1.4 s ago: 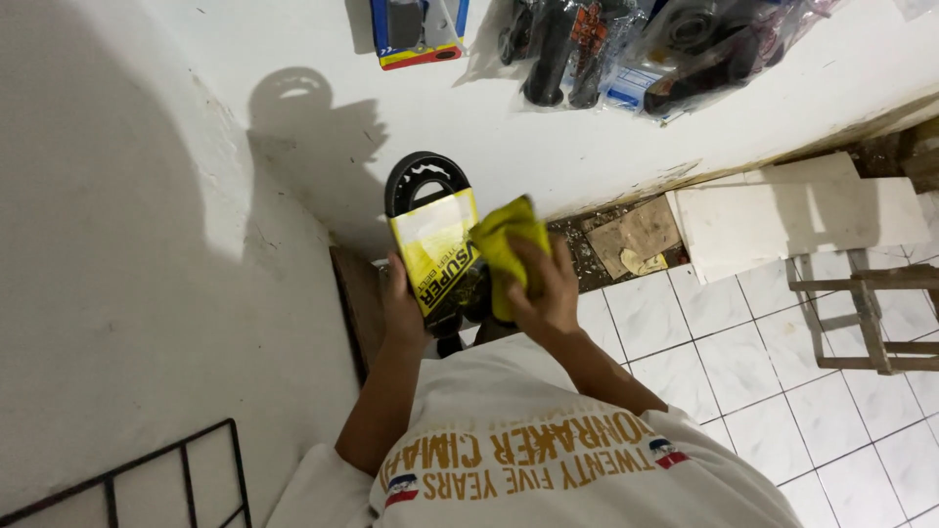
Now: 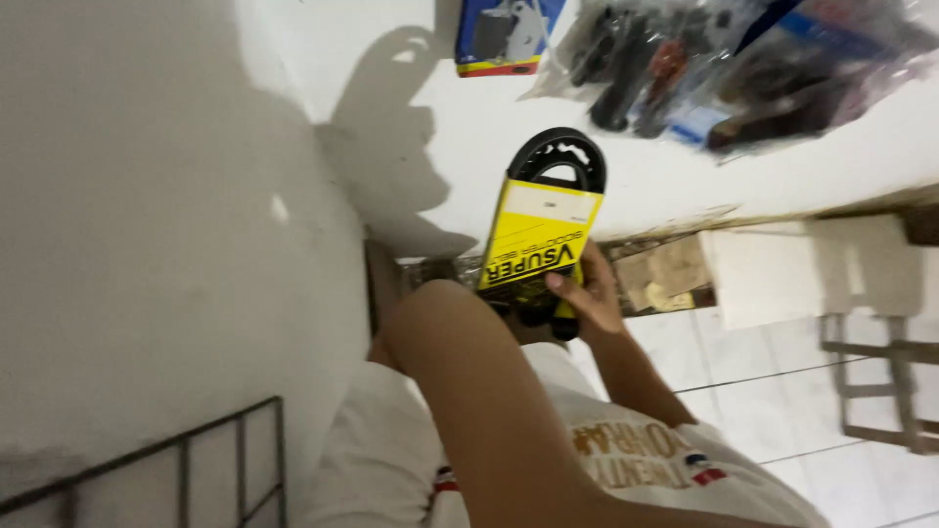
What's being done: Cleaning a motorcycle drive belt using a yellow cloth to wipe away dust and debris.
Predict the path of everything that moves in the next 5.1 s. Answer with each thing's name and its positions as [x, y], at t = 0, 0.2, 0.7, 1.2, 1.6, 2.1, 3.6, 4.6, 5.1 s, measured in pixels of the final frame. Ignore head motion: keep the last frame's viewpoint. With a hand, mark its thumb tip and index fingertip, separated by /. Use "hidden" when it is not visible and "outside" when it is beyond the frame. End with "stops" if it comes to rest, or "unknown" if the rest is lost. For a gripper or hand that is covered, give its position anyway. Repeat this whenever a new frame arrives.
black drive belt in yellow sleeve: [541, 232] [577, 203] [540, 215] [558, 176] [538, 253] [536, 242] [504, 235] [487, 229] [483, 223]
yellow cloth: [568, 301] [598, 275] [565, 284] [584, 247] [567, 317] [564, 306] [567, 249] [517, 312] [563, 275]
right hand: [550, 280]/[556, 245] [577, 258]/[586, 222] [551, 271]/[557, 231] [557, 244]/[566, 203] [545, 298]/[547, 262] [544, 288]/[548, 247] [556, 282]/[561, 249] [518, 342]/[502, 328] [549, 310]/[547, 284]

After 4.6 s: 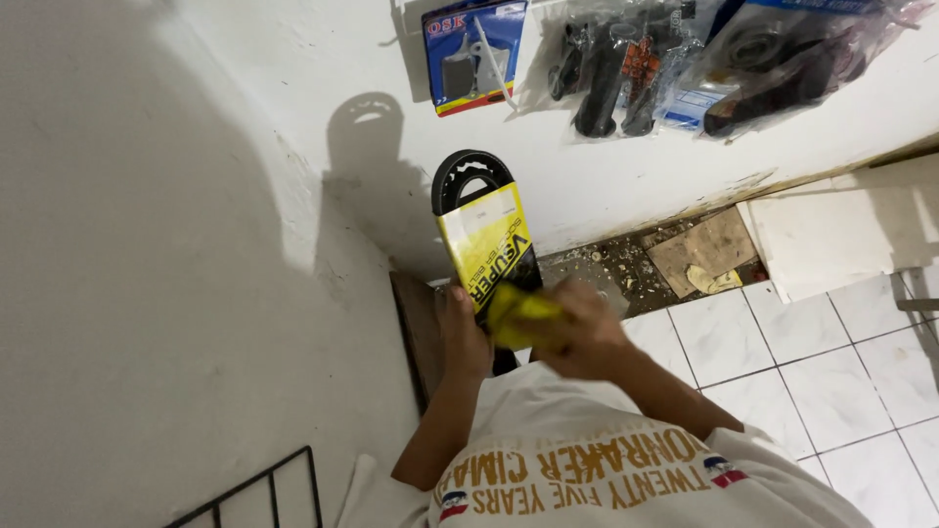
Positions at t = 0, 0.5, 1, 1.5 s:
yellow cloth: [524, 317] [562, 274] [560, 280] [534, 329]
right hand: [531, 346]/[510, 335] [555, 310]/[546, 285] [568, 307]/[563, 274] [541, 346]/[531, 339]

